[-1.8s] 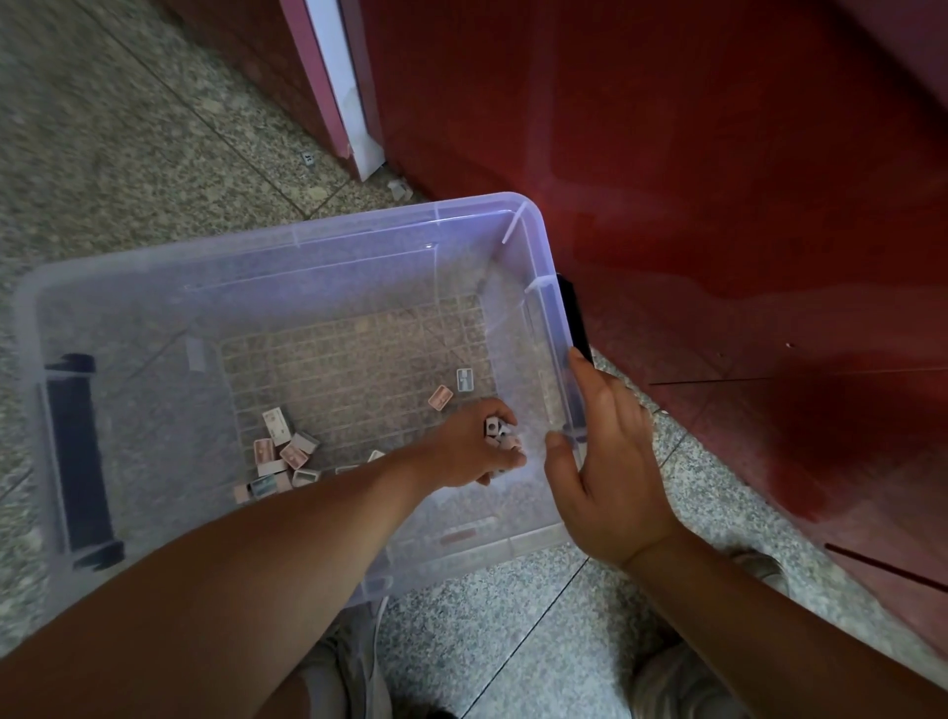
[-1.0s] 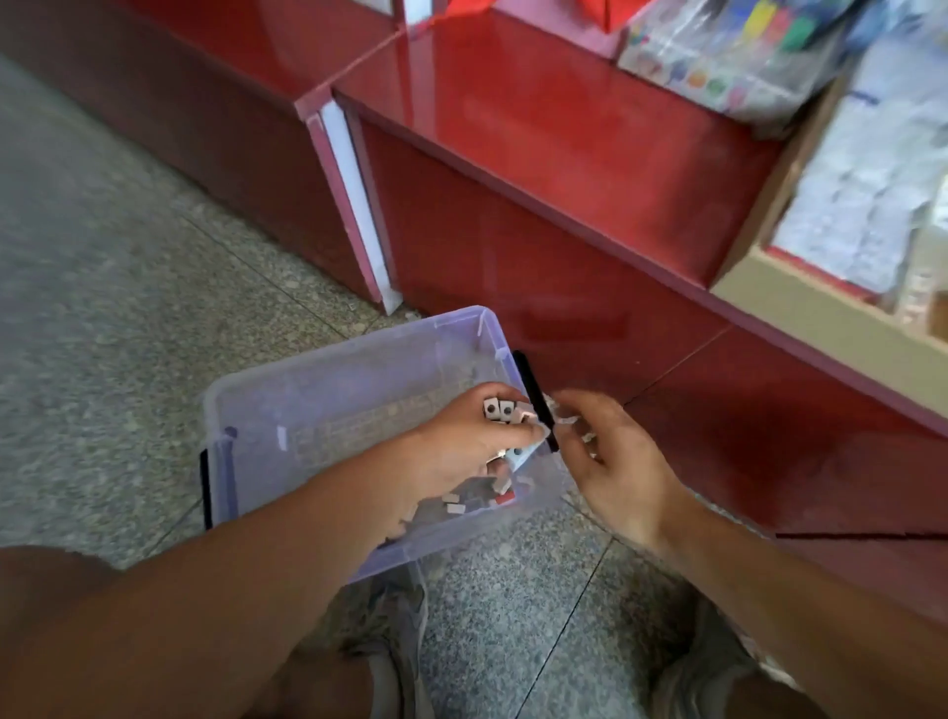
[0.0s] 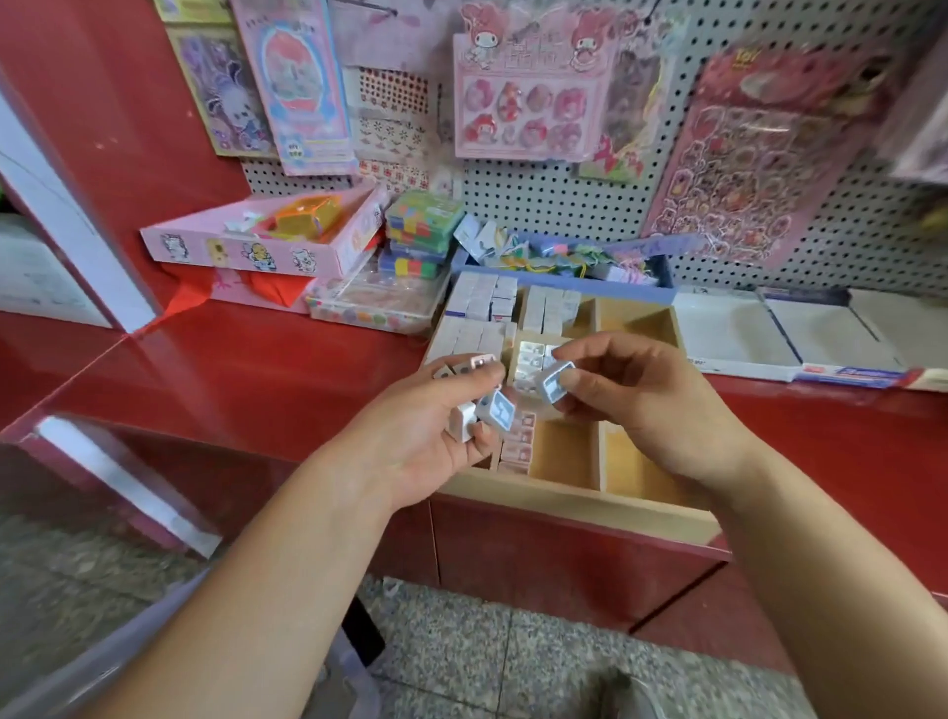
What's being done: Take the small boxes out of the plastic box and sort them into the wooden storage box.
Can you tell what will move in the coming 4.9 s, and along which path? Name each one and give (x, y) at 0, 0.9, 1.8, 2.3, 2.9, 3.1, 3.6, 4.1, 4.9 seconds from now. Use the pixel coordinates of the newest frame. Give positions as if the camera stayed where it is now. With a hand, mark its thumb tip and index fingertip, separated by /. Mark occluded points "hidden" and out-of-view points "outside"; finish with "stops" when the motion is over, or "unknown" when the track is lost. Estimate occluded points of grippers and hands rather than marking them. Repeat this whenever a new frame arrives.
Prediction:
handful of small white boxes: (477, 397) (516, 376) (551, 384) (559, 401) (558, 390) (555, 390) stops
small blue-faced box: (557, 381) (636, 368) (618, 391) stops
small pink-faced box: hidden hidden hidden (573, 376) (650, 351) (650, 362) (632, 371) stops
small blue-faced box: (498, 409) (536, 389) (569, 401) (579, 424) (577, 408) (573, 408) (569, 408) (576, 394) (638, 387)
left hand: (509, 373)/(499, 366) (546, 353)/(540, 349) (584, 366)/(575, 359) (598, 393)/(588, 377) (588, 378)/(582, 362) (583, 378)/(578, 363) stops
right hand: (566, 375)/(557, 368) (645, 360)/(644, 366) (613, 336)/(612, 347) (580, 364)/(578, 390) (637, 330)/(654, 349) (617, 366)/(634, 370) (644, 360)/(634, 363) (574, 401)/(581, 383) (631, 387)/(631, 371)

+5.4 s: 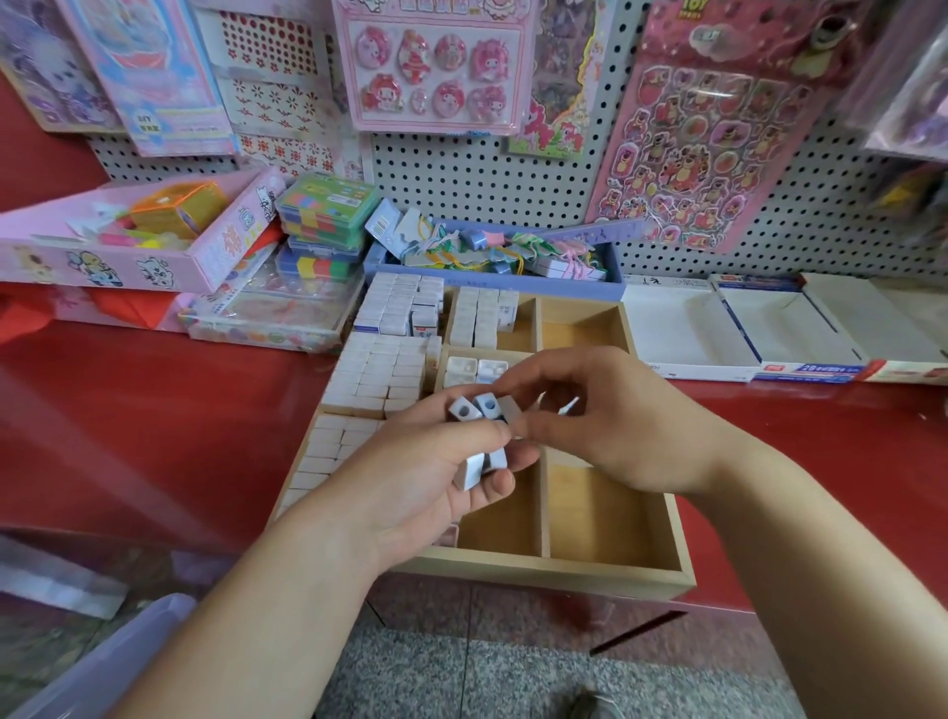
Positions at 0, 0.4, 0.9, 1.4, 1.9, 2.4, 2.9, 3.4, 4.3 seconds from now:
handful of small white boxes: (480, 436) (482, 435) (478, 435) (478, 437) (492, 453) (482, 449) (485, 451) (497, 477) (469, 459)
small white box: (511, 412) (532, 406) (591, 414) (583, 419) (583, 419) (584, 419) (584, 419) hidden hidden
small blue-faced box: (487, 405) (492, 403) (487, 404) (486, 406) (516, 416) (587, 431) (587, 432) hidden hidden
small white box: (464, 409) (467, 411) (463, 411) (463, 415) (486, 425) (472, 415) (475, 418) (493, 437) (557, 379)
left hand: (512, 434)/(522, 398) (512, 436)/(525, 400) (508, 434)/(515, 397) (508, 438)/(514, 400) (527, 457)/(544, 423) (518, 442)/(522, 403) (521, 447)/(524, 405) (526, 465)/(549, 417) (495, 430)/(496, 403)
right hand: (509, 422)/(494, 400) (527, 420)/(529, 398) (573, 416)/(604, 408) (566, 416)/(605, 415) (518, 423)/(512, 404) (597, 427)/(601, 435) (605, 424)/(597, 443) (494, 423)/(508, 421) (559, 382)/(554, 371)

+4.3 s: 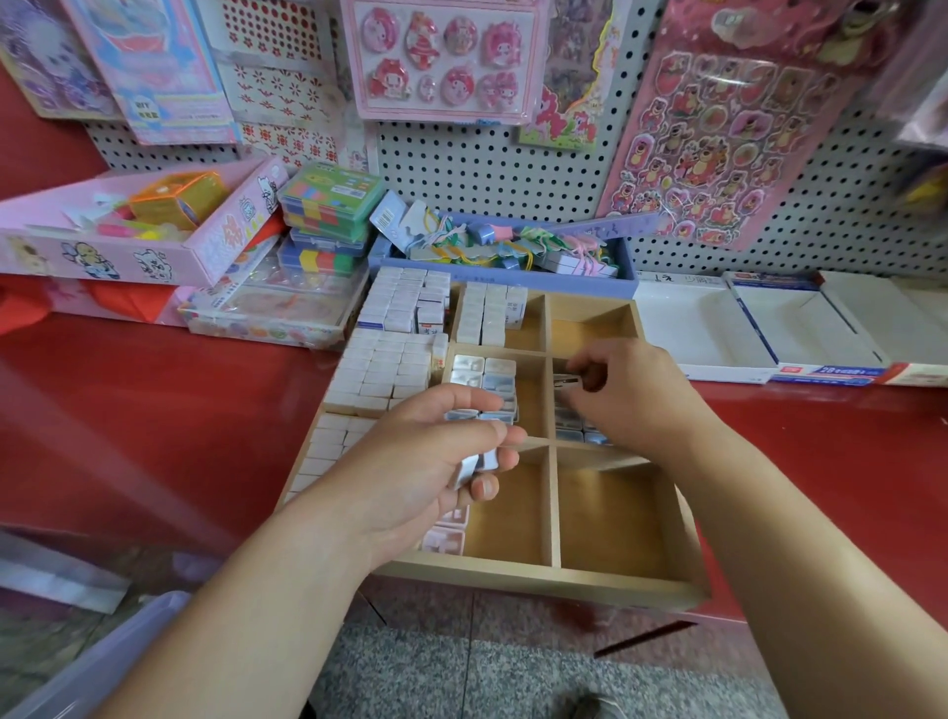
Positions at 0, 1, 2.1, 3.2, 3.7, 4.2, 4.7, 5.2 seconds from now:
handful of small white boxes: (477, 463) (479, 466) (496, 466) (472, 449) (501, 430) (496, 426) (504, 421) hidden
small white box: hidden hidden (531, 454) (577, 377) (573, 389) (571, 398) (571, 394) hidden
small white box: hidden hidden hidden hidden hidden hidden (510, 406) (541, 397)
left hand: (504, 433)/(505, 404) (508, 440)/(514, 415) (527, 436)/(546, 428) (505, 408)/(509, 410) (501, 445)/(520, 411) (494, 439)/(513, 405) (504, 424)/(512, 408) (495, 419)/(509, 415)
right hand: (569, 382)/(564, 371) (565, 384)/(571, 386) (529, 453)/(527, 444) (577, 372)/(575, 370) (582, 387)/(573, 386) (567, 408)/(566, 384) (567, 396)/(576, 391) (550, 400)/(564, 407)

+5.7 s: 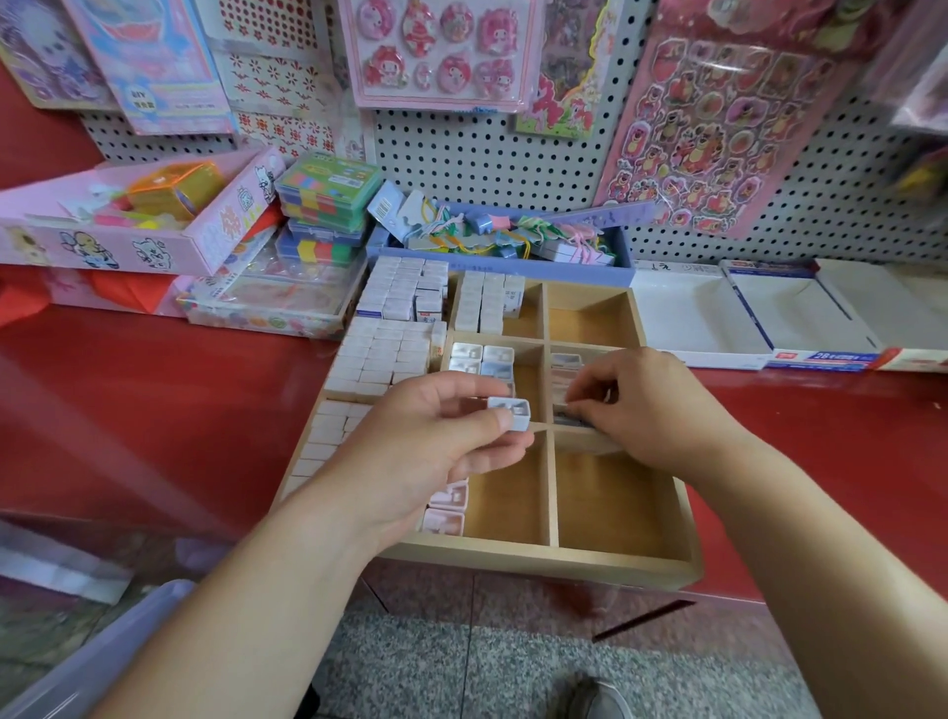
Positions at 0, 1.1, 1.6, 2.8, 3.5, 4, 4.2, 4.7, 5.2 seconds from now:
small white box: (508, 414) (572, 416) (562, 475) hidden hidden hidden hidden hidden hidden
left hand: (503, 420)/(509, 398) (409, 406)/(425, 398) (161, 574)/(174, 574) outside outside outside outside outside outside
right hand: (569, 404)/(568, 405) (581, 408)/(569, 427) (319, 619)/(320, 632) outside outside outside outside outside outside

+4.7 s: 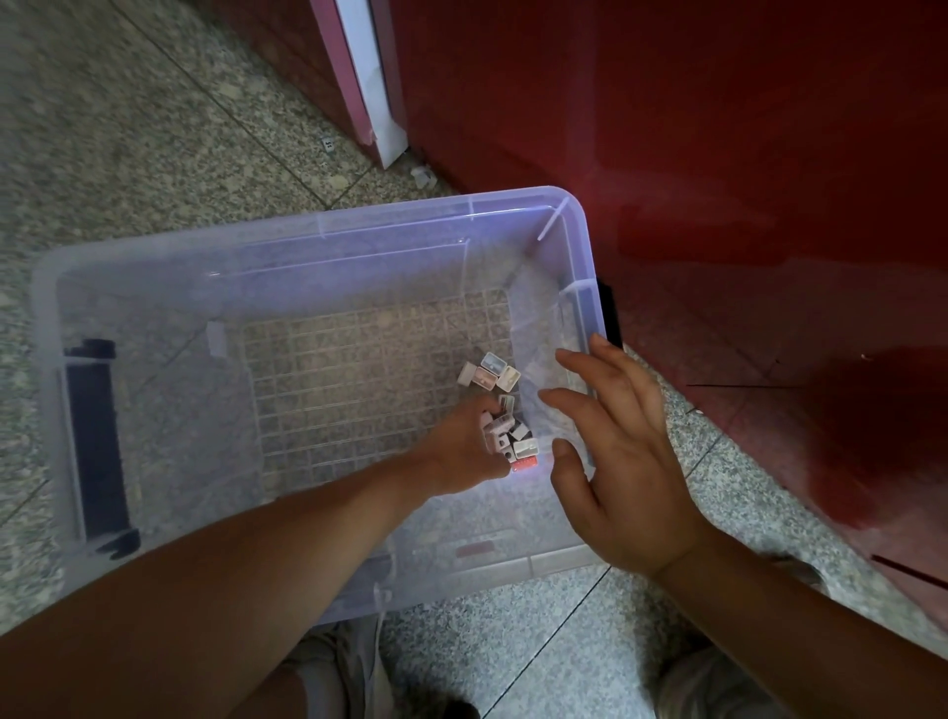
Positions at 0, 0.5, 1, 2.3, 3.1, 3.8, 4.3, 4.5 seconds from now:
handful of small pink and white boxes: (498, 430) (508, 410) hidden hidden hidden hidden hidden hidden
left hand: (506, 470)/(508, 421) (535, 437)/(530, 403) unknown

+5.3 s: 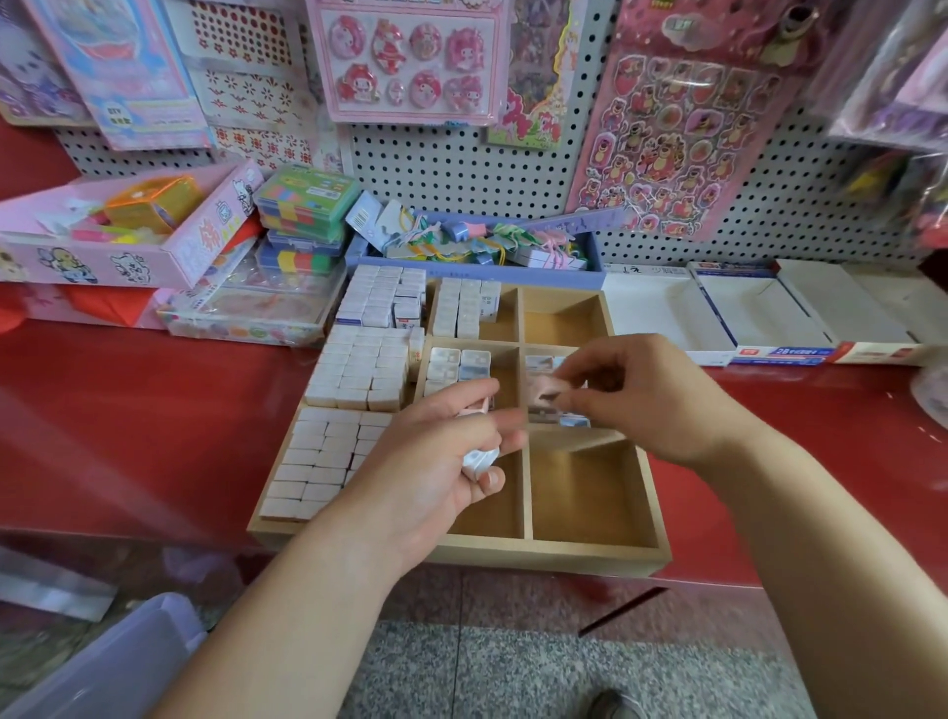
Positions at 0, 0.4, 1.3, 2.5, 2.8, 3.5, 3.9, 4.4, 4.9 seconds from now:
handful of small pink and white boxes: (478, 454) (481, 461) (500, 464) (491, 446) (491, 446) hidden hidden hidden hidden
small pink-faced box: (547, 390) (574, 397) hidden (570, 397) (570, 397) hidden hidden hidden hidden
small pink-faced box: hidden hidden (506, 427) (572, 415) (574, 416) (572, 414) (572, 417) (571, 420) (570, 424)
small white box: hidden hidden hidden (498, 425) (498, 425) (502, 416) (505, 409) (454, 441) (428, 444)
left hand: (503, 441)/(508, 383) (504, 443)/(514, 386) (525, 474)/(565, 402) (504, 436)/(514, 408) (505, 438)/(516, 408) (504, 437)/(520, 394) (506, 427)/(526, 389) (365, 387)/(368, 358) (386, 394)/(379, 387)
right hand: (553, 400)/(555, 391) (574, 404)/(585, 400) (521, 432)/(515, 374) (577, 408)/(580, 413) (577, 412)/(583, 413) (579, 408)/(568, 405) (506, 435)/(516, 416) (464, 443)/(466, 445) (431, 450)/(430, 437)

